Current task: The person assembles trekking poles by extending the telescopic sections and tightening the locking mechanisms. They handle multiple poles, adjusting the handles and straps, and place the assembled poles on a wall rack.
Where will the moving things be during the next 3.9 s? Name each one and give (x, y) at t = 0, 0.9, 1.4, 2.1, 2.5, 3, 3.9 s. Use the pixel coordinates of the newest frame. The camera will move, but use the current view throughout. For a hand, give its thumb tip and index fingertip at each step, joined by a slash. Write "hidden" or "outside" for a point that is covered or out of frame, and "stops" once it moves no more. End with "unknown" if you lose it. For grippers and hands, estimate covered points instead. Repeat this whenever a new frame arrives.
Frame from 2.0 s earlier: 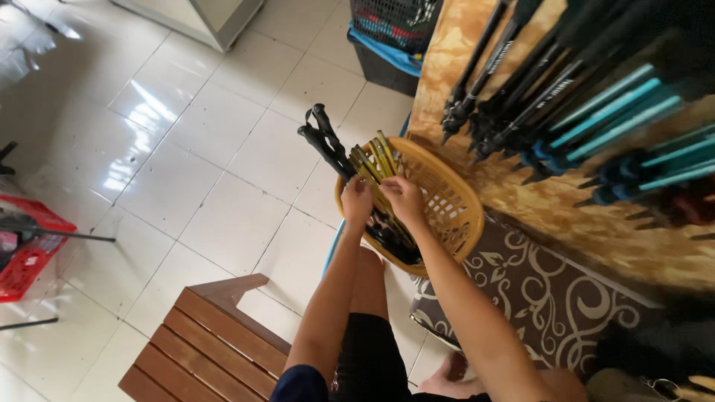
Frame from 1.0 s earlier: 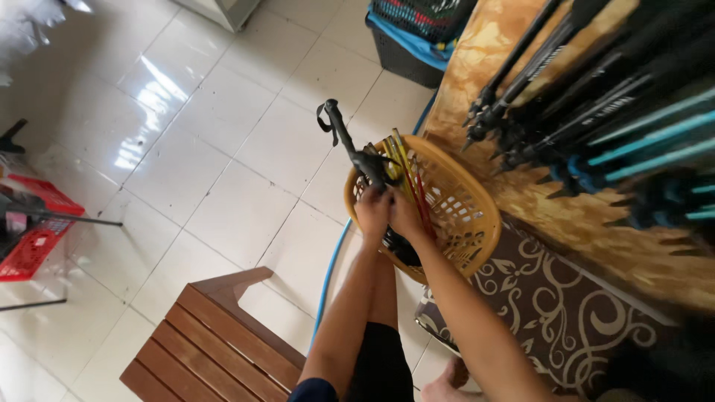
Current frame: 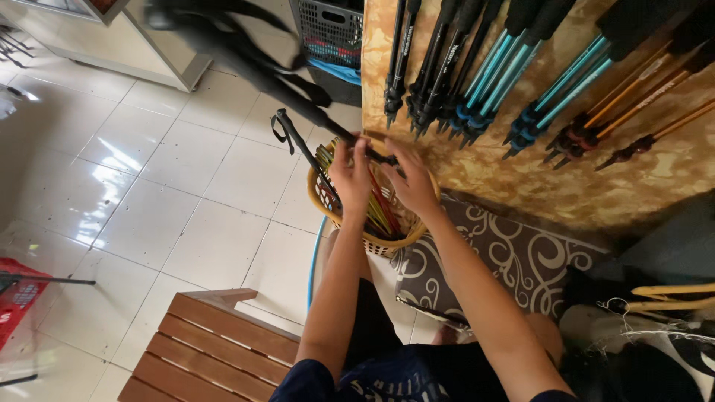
black and silver trekking pole: (341, 134) (391, 203) (419, 224) (428, 227) (429, 229) (452, 207) (458, 202)
left hand: (360, 142)/(361, 134) (456, 178)/(451, 175) (456, 191)/(463, 174) (459, 194)/(462, 184) (458, 195)/(461, 183) (465, 198)/(461, 182) (471, 201)/(471, 188)
right hand: (383, 164)/(383, 140) (401, 199)/(405, 200) (435, 206)/(433, 210) (468, 190)/(477, 185) (470, 196)/(477, 188) (469, 196)/(476, 187) (473, 198)/(474, 192)

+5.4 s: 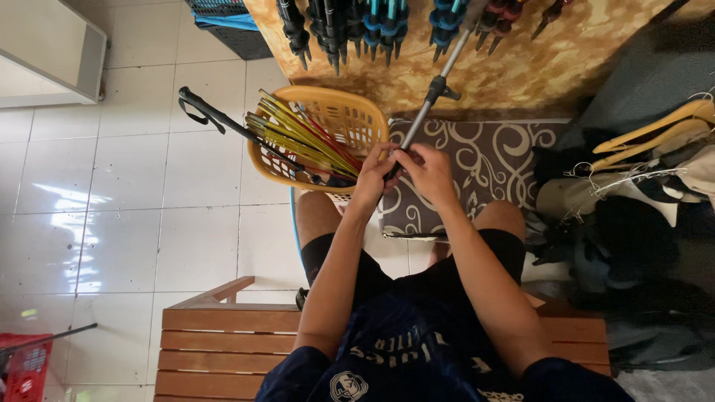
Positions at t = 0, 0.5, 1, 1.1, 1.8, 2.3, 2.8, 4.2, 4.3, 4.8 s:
black and silver trekking pole: (397, 165) (401, 165) (399, 164) (401, 167) (382, 169) (391, 174) (384, 175) (392, 177) (393, 178) (400, 194)
left hand: (392, 156)/(396, 146) (401, 157)/(405, 146) (398, 147)/(402, 144) (400, 149)/(403, 149) (382, 158)/(383, 156) (392, 166)/(393, 159) (403, 182)/(394, 160) (411, 183)/(401, 158) (409, 179)/(401, 161) (411, 187)/(412, 182)
right hand: (391, 154)/(403, 157) (400, 156)/(407, 158) (414, 163)/(413, 146) (408, 164)/(410, 147) (392, 174)/(407, 188) (404, 164)/(402, 157) (414, 161)/(420, 158) (402, 161)/(410, 167) (405, 158)/(410, 165) (447, 119)/(441, 123)

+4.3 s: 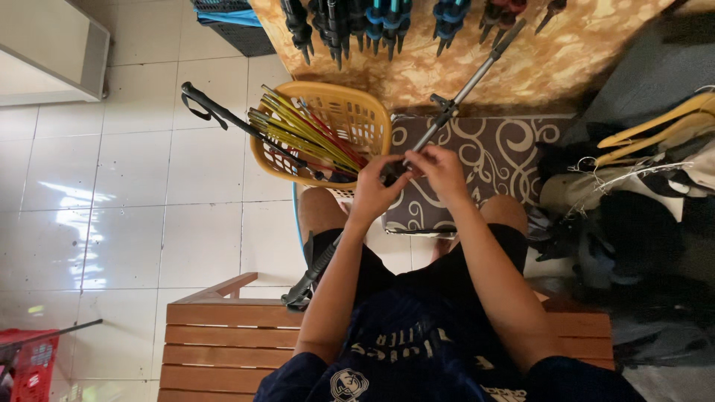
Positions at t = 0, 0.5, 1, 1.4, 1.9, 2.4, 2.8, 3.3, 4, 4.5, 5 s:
black and silver trekking pole: (395, 172) (403, 189) (395, 213) (393, 218) (387, 224) (387, 225) (387, 226) (385, 227) (389, 223) (390, 229) (394, 230)
left hand: (412, 173)/(404, 155) (414, 181)/(415, 176) (422, 164)/(424, 171) (420, 174)/(421, 186) (426, 169)/(417, 186) (423, 172)/(426, 153) (424, 172)/(426, 154) (419, 171)/(421, 178) (426, 169)/(424, 156) (433, 178)/(430, 182) (434, 186)/(435, 170)
right hand: (408, 152)/(413, 159) (450, 112)/(444, 116) (420, 129)/(416, 134) (468, 93)/(458, 85) (439, 118)/(436, 114) (436, 118)/(436, 115) (435, 121)/(440, 117) (426, 139)/(431, 136) (437, 131)/(442, 137) (445, 147)/(438, 142) (451, 152)/(445, 149)

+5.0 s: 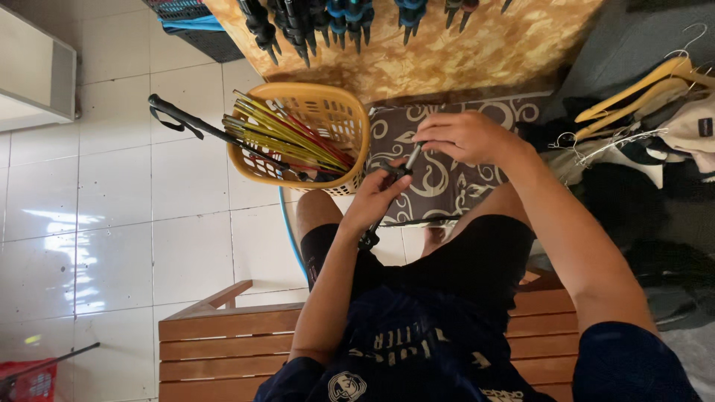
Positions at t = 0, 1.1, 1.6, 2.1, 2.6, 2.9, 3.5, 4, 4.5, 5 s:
black and silver trekking pole: (373, 227) (373, 226) (380, 212) (383, 205) (380, 203) (380, 199) (379, 203) (371, 220) stops
left hand: (409, 179)/(409, 163) (410, 181)/(400, 191) (415, 182)/(398, 192) (407, 175)/(399, 185) (403, 174)/(394, 184) (400, 171)/(392, 186) (406, 169)/(394, 183) (409, 173)/(397, 182) stops
right hand: (422, 143)/(416, 141) (416, 146)/(425, 139) (416, 148)/(428, 142) (411, 149)/(420, 143) (413, 153)/(409, 143) (408, 148)/(405, 140) stops

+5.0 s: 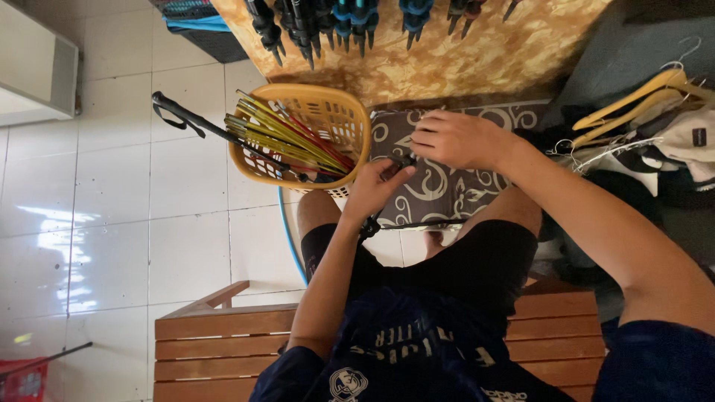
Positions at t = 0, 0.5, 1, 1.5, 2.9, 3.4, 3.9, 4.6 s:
left hand: (412, 173)/(401, 182) (411, 175)/(398, 185) (413, 174)/(398, 185) (416, 175)/(400, 187) (427, 174)/(411, 184) (428, 176)/(413, 183) stops
right hand: (414, 150)/(420, 144) (417, 158)/(417, 149) (418, 161)/(421, 151) (422, 151)/(427, 151) (439, 153)/(437, 152) (436, 154)/(431, 152) (432, 163)/(423, 157) (426, 166)/(428, 163)

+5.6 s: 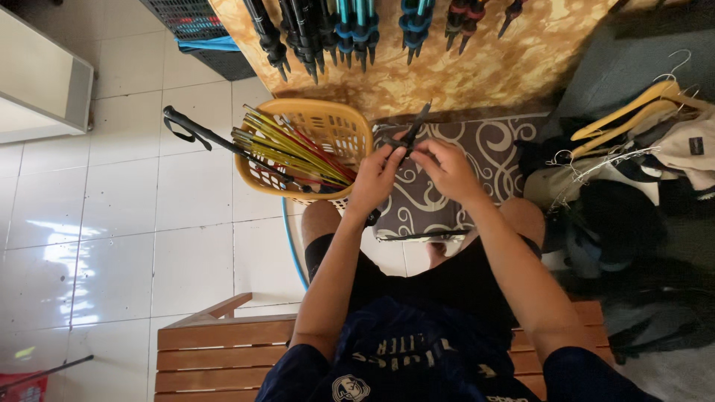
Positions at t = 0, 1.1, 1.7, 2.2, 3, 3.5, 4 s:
black and silver trekking pole: (375, 210) (375, 211) (384, 199) (394, 192) (395, 186) (391, 187) (387, 188)
left hand: (400, 150)/(400, 161) (407, 158)/(404, 169) (411, 155)/(410, 161) (412, 159)/(412, 159) (412, 154)/(411, 156) (418, 154)/(412, 159) (418, 145)/(415, 151)
right hand: (412, 154)/(414, 155) (407, 147)/(415, 155) (409, 139)/(421, 147) (409, 140)/(421, 148) (406, 137)/(420, 144) (416, 138)/(424, 145) (419, 146)/(424, 141)

